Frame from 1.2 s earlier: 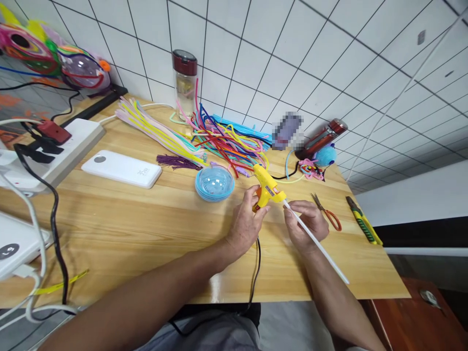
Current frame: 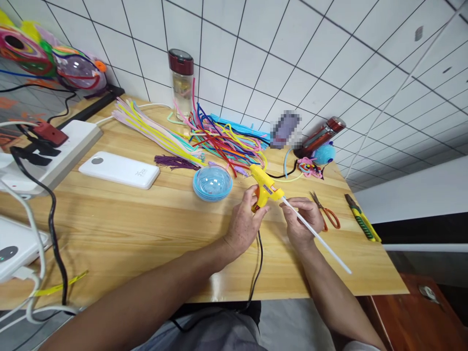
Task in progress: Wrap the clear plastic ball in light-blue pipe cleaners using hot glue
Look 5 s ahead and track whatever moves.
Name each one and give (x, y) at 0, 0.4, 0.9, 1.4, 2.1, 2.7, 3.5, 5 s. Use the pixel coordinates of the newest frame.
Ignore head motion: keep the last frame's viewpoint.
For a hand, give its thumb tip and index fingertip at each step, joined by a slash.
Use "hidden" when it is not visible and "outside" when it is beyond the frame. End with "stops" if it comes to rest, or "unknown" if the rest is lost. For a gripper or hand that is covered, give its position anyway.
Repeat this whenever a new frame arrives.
yellow hot glue gun: (265, 185) (269, 190) (280, 186) (281, 184) (268, 185) (268, 186) (269, 188) (262, 194)
long white glue stick: (317, 236) (308, 236) (332, 230) (329, 209) (314, 209) (319, 204) (322, 202) (299, 207)
left hand: (267, 208)/(260, 187) (265, 210)/(262, 188) (270, 213)/(272, 200) (268, 209)/(268, 215) (282, 208)/(271, 209) (281, 210)/(272, 212) (281, 212)/(271, 218) (299, 234)/(277, 255)
right hand: (282, 206)/(288, 205) (265, 205)/(263, 196) (280, 200)/(270, 196) (282, 195)/(275, 194) (282, 202)/(275, 196) (302, 193)/(297, 194) (307, 193)/(300, 203) (268, 197)/(273, 208)

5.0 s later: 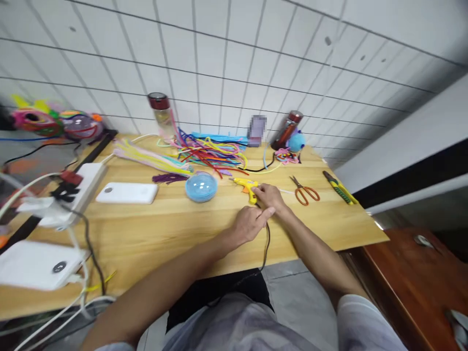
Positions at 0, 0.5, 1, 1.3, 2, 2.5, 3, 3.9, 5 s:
yellow hot glue gun: (249, 187) (248, 186) (250, 187) (249, 185) (248, 186) (248, 185) (248, 185) (252, 178) (238, 194)
long white glue stick: (284, 191) (277, 189) (283, 191) (284, 191) (280, 191) (277, 190) (277, 190) (273, 175) (277, 178)
clear plastic ball with light-blue wrapping: (200, 186) (200, 186) (200, 186) (200, 186) (207, 188) (220, 199) (211, 205) (203, 207) (199, 204)
left hand: (275, 208)/(263, 229) (271, 206)/(262, 227) (282, 218)/(269, 229) (239, 193)/(228, 184) (210, 191)/(187, 177) (228, 213)/(212, 189) (218, 214)/(204, 192) (210, 218)/(197, 192) (212, 216)/(197, 192)
right hand: (253, 188)/(259, 196) (252, 187)/(261, 195) (252, 188)/(262, 199) (252, 185)/(262, 198) (248, 194)/(259, 203) (236, 210)/(232, 192) (232, 216)/(226, 204) (252, 188)/(259, 188) (240, 205)/(234, 207)

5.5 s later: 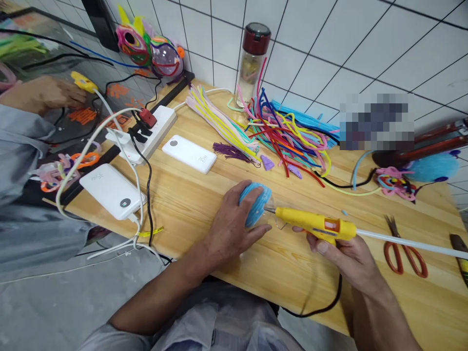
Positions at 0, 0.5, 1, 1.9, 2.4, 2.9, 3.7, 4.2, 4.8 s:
yellow hot glue gun: (318, 225) (321, 225) (321, 227) (321, 224) (322, 224) (323, 224) (321, 226) (320, 225) (334, 209)
long white glue stick: (412, 244) (417, 249) (416, 250) (415, 248) (416, 248) (415, 248) (414, 248) (415, 248) (465, 259)
right hand: (313, 242)/(301, 235) (313, 240)/(308, 238) (312, 241)/(305, 236) (314, 239)/(309, 241) (315, 238)/(312, 243) (315, 237)/(307, 234) (315, 239)/(307, 236) (315, 239)/(308, 237) (327, 219)/(327, 224)

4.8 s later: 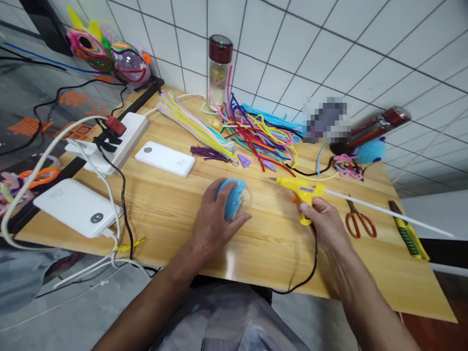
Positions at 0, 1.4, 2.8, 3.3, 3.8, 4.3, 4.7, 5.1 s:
yellow hot glue gun: (301, 192) (273, 201) stops
long white glue stick: (388, 213) (312, 221) stops
clear plastic ball with light-blue wrapping: (234, 199) (239, 204) (243, 203) stops
left hand: (245, 212)/(236, 183) (242, 220)/(245, 189) (245, 224)/(249, 193) (247, 211)/(248, 193) (244, 209)/(245, 194) stops
right hand: (298, 202)/(299, 207) (300, 197)/(299, 199) (258, 200)/(262, 211) (256, 203)/(260, 210) (265, 211)/(258, 211) (262, 215)/(255, 209) (258, 217)/(249, 209) (256, 220)/(249, 210)

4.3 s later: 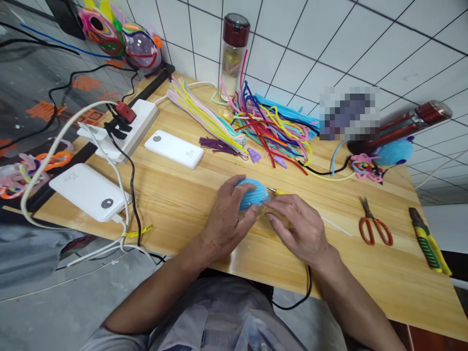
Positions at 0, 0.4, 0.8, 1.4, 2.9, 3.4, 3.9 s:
right hand: (271, 213)/(265, 207) (266, 215)/(258, 206) (265, 217)/(258, 207) (267, 217)/(257, 207) (262, 217)/(256, 202) stops

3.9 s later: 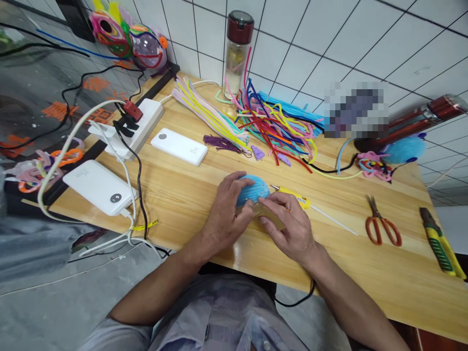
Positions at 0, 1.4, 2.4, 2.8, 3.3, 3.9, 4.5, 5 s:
yellow hot glue gun: (291, 197) (291, 197) (291, 197) (295, 205) (294, 200) (307, 199) (319, 198) (319, 198)
long white glue stick: (333, 219) (333, 219) (333, 219) (333, 218) (339, 217) (353, 225) stops
clear plastic ball with light-blue wrapping: (253, 195) (254, 196) (252, 192) (251, 192) (250, 190) (259, 193) (295, 174) (337, 164)
left hand: (248, 202)/(252, 185) (246, 202)/(250, 186) (255, 193)/(245, 170) (261, 207)/(246, 174) (257, 206)/(246, 172) (273, 214)/(253, 177) (314, 169)/(293, 144) (364, 148)/(354, 134)
right hand: (264, 215)/(257, 199) (259, 215)/(269, 189) (290, 211)/(299, 187) (290, 216)/(300, 214) (298, 205)/(305, 201) (292, 208)/(290, 178) (303, 192)/(313, 152) (339, 183)/(356, 153)

